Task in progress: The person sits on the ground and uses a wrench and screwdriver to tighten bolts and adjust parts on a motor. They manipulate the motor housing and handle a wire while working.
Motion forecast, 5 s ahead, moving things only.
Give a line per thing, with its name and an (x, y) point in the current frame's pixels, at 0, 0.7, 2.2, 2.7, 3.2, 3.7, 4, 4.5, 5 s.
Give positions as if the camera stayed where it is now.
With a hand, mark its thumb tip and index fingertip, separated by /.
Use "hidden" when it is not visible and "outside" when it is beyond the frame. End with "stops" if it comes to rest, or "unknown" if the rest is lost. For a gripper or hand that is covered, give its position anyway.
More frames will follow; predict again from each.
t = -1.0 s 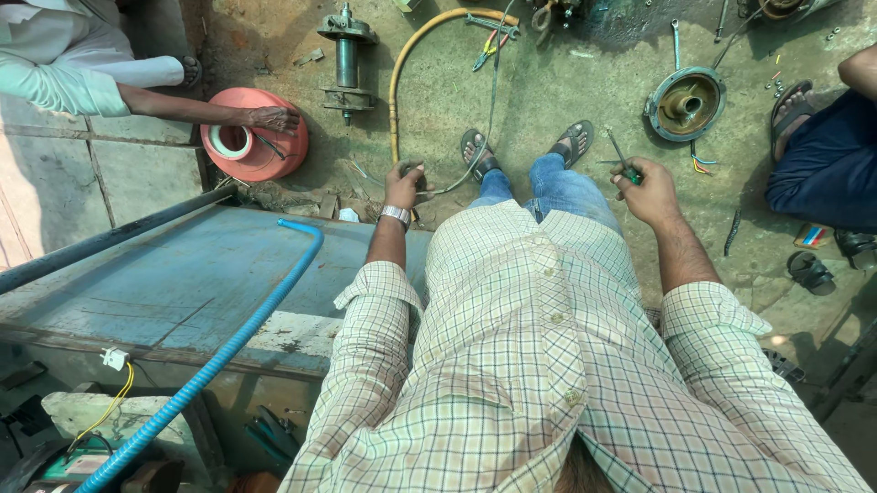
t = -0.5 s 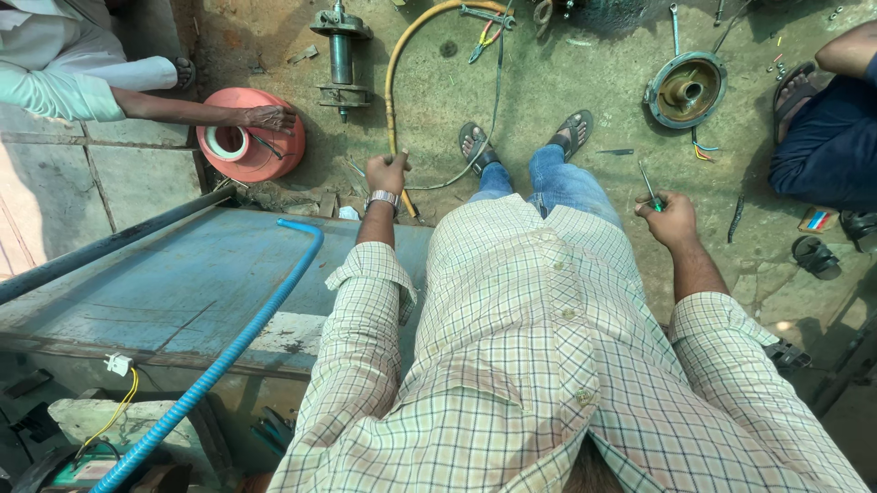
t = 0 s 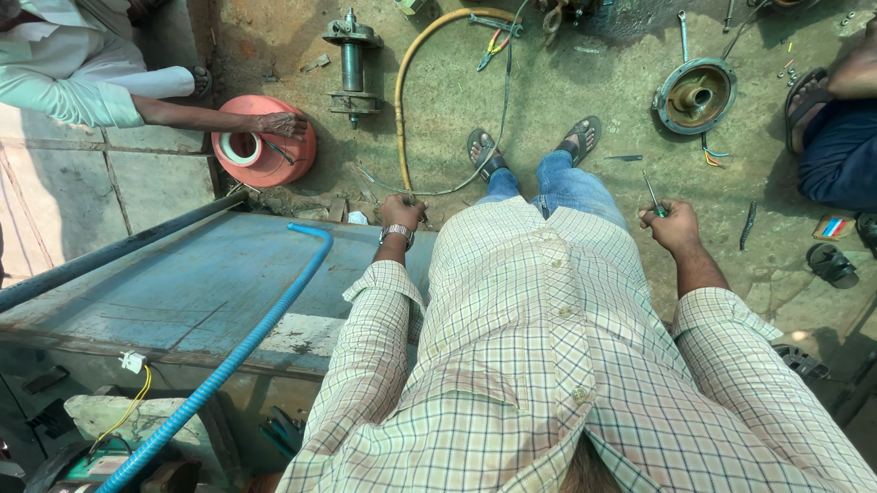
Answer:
green-handled screwdriver: (655, 200) (646, 234) (599, 252) (616, 312) (660, 325) (683, 290) (596, 150) (562, 120) (567, 124)
left hand: (426, 203)/(418, 207) (426, 205)/(422, 186) (390, 262)/(399, 259) (406, 245)/(413, 243) (424, 289)/(429, 287) (433, 309)/(431, 309) (446, 273)/(451, 272) (526, 117)/(539, 93) (537, 104)/(546, 86)
right hand: (640, 213)/(642, 211) (617, 250)/(623, 241) (576, 263)/(570, 261) (590, 311)/(582, 311) (625, 323)/(623, 327) (637, 292)/(635, 295) (577, 160)/(571, 160) (549, 119)/(557, 126) (558, 122)/(563, 126)

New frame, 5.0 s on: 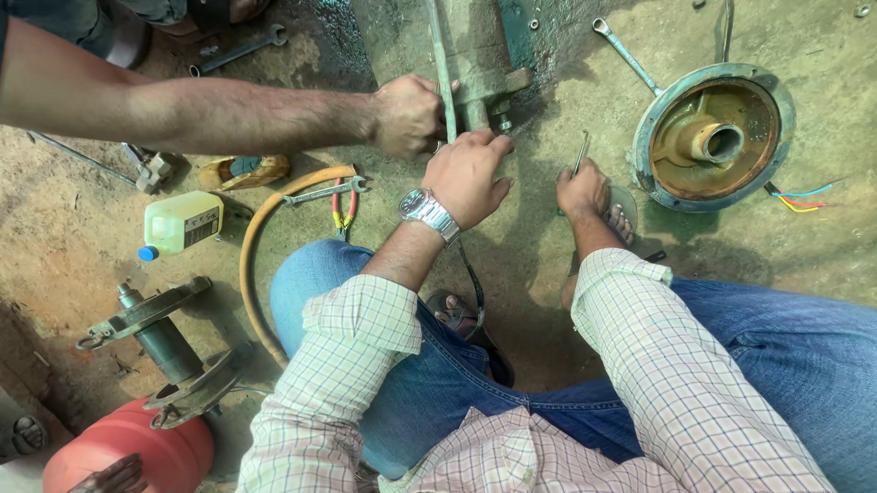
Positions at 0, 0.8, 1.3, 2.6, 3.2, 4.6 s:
green-handled screwdriver: (578, 164) (542, 186) (532, 194) stops
grey cylindrical motor housing: (449, 44) (449, 44) (498, 97) (509, 87) (530, 86) (404, 54)
left hand: (503, 184)/(503, 146) (418, 186)/(418, 182) (465, 166)/(441, 155) (492, 144)/(461, 137) (564, 133)/(539, 140) (390, 85)/(426, 98)
right hand: (561, 163)/(573, 163) (536, 196)/(552, 191) (593, 79)/(575, 93) (545, 120)/(562, 107) (618, 83)/(641, 72) (420, 171)/(433, 166)

